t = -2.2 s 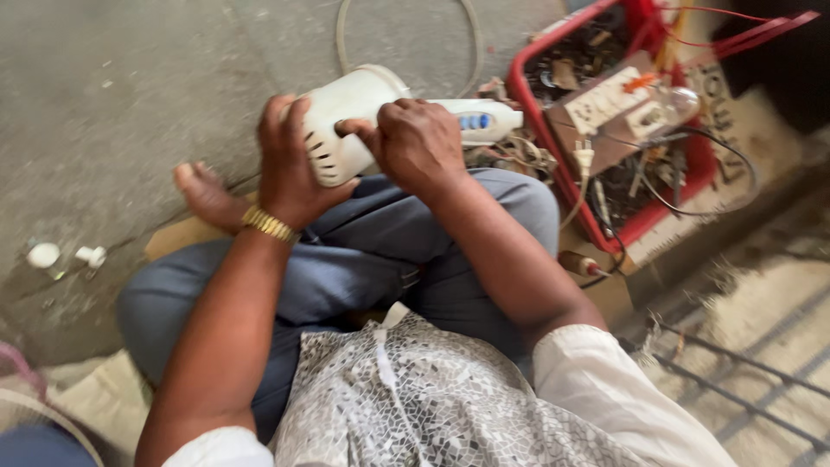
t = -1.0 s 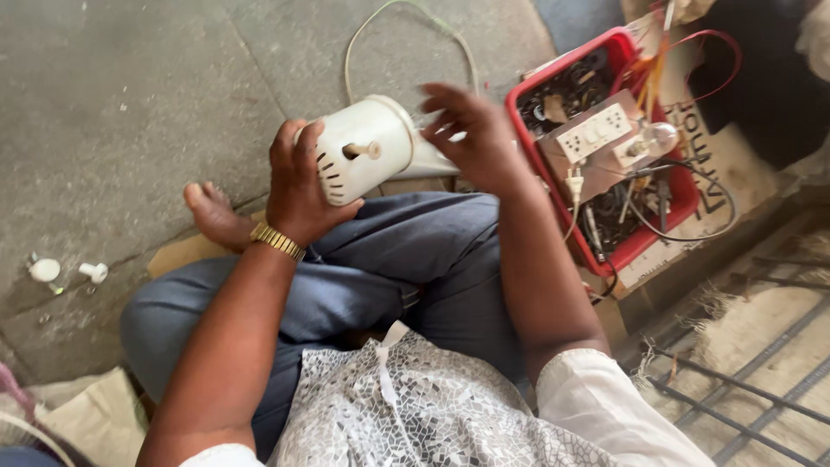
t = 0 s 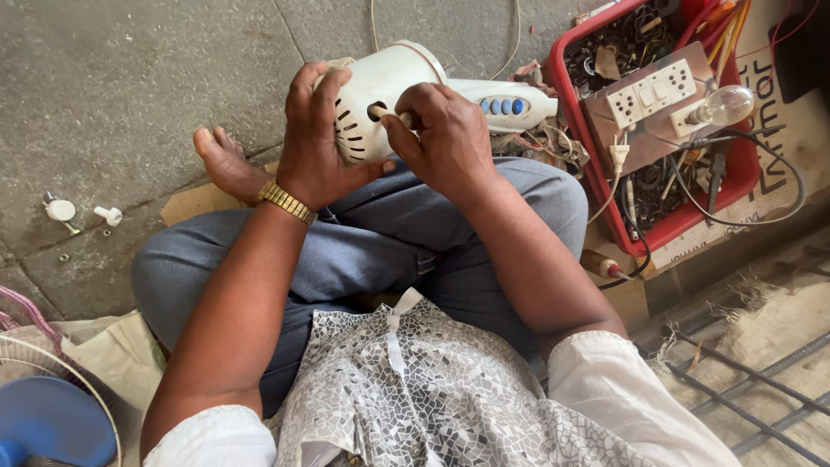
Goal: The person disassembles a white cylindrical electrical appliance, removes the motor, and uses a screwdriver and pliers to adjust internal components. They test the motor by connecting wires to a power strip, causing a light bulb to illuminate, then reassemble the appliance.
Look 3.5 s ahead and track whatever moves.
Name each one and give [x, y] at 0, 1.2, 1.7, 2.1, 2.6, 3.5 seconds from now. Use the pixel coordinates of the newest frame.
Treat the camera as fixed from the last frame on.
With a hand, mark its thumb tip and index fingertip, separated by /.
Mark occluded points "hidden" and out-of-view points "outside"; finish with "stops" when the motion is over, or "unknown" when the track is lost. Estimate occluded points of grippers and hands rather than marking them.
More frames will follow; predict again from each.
white vented motor cover: [383, 97] [352, 123] [357, 140] [360, 152] [363, 159] [372, 171]
white fan body with blue buttons and motor: [490, 105] [431, 131] [428, 142] [432, 150] [435, 150] [440, 156]
cream plastic oscillation knob: [388, 115] [365, 164] [389, 183] [372, 202] [385, 202] [373, 214]
left hand: [392, 162]/[342, 72] [367, 173]/[315, 105] [367, 190]/[329, 130] [368, 205]/[338, 146] [366, 203]/[338, 152] [369, 212]/[344, 160]
right hand: [386, 120]/[405, 111] [362, 179]/[375, 166] [400, 183]/[394, 204] [370, 222]/[389, 209] [390, 205]/[379, 223] [380, 228]/[393, 225]

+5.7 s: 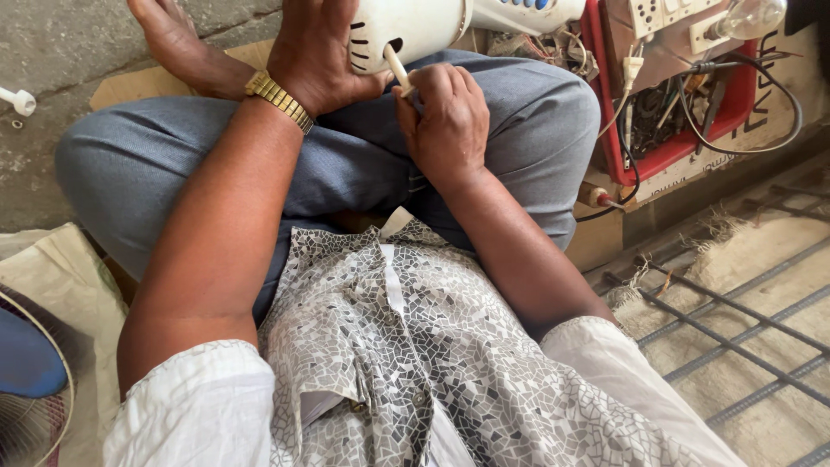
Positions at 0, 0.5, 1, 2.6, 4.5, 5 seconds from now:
cream plastic oscillation knob: [398, 70] [400, 65] [401, 66] [415, 60] [400, 78] [398, 76]
right hand: [394, 90]/[416, 81] [400, 82]/[417, 74] [399, 82]/[421, 82] [429, 62]/[425, 74] [404, 102]/[423, 84] [399, 100]/[417, 82]

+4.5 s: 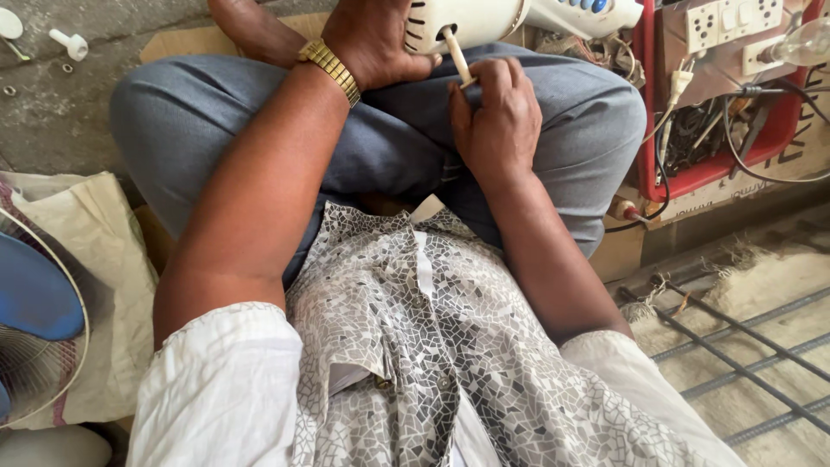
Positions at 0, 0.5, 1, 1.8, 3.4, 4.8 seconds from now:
white vented motor cover: [464, 18] [464, 13] [466, 4] outside outside [436, 25]
white fan body with blue buttons and motor: [564, 10] [567, 3] outside outside outside outside
cream plastic oscillation knob: [458, 58] [457, 55] [459, 56] outside hidden hidden
left hand: [436, 61]/[427, 1] [435, 59]/outside [431, 59]/outside [433, 8]/outside [434, 22]/outside [443, 8]/outside
right hand: [459, 82]/[480, 67] [454, 80]/[475, 64] [460, 85]/[468, 82] outside outside outside

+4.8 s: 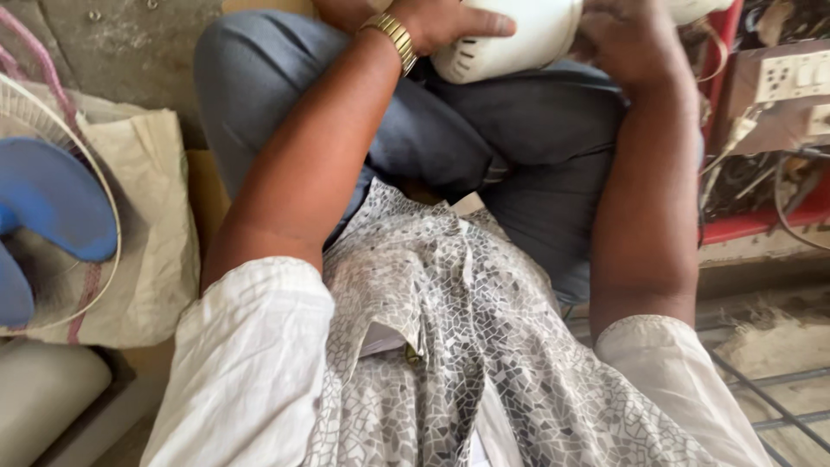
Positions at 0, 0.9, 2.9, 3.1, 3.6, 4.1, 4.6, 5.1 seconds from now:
white vented motor cover: [508, 36] [500, 28] [555, 16] [555, 16] outside outside outside [476, 3]
white fan body with blue buttons and motor: [687, 8] hidden outside outside outside outside outside outside
left hand: [520, 22]/[496, 2] [512, 15]/outside [492, 244]/[516, 234] [502, 252]/[527, 239] [482, 79]/outside [495, 4]/outside [496, 4]/outside [487, 13]/outside
right hand: [581, 21]/[575, 17] [552, 41]/[551, 21] [450, 292]/[412, 282] [478, 304]/[440, 298] [711, 24]/outside [556, 55]/outside [515, 16]/outside outside

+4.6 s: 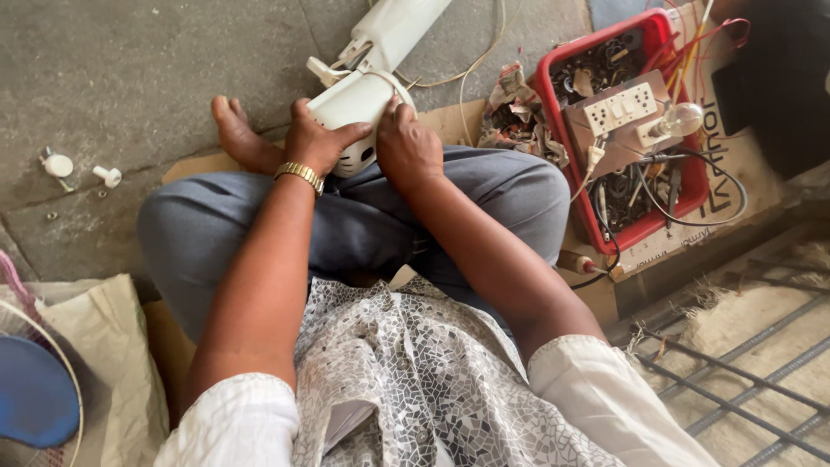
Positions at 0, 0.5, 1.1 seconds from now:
white fan body with blue buttons and motor: [396, 26] [389, 25] [387, 11]
yellow-handled screwdriver: [394, 97] [407, 95] [392, 78]
right hand: [391, 127]/[399, 93] [405, 99]/[399, 94] [402, 94]/[397, 82]

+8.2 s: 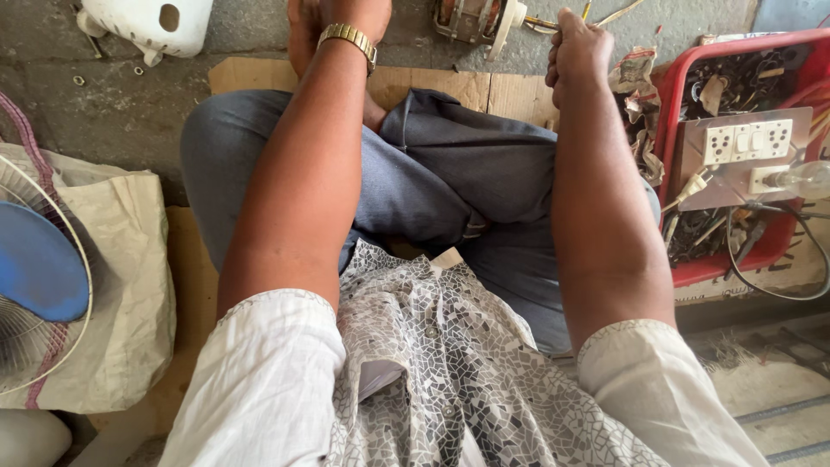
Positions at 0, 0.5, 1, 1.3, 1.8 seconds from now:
white fan body with blue buttons and motor: hidden hidden [493, 19] outside outside
yellow-handled screwdriver: [585, 13] [592, 16] [496, 93] [488, 101] [502, 84]
right hand: outside/[559, 30] outside/[575, 3] [490, 105]/[506, 91] [478, 84]/[503, 65] [551, 15]/[564, 9]

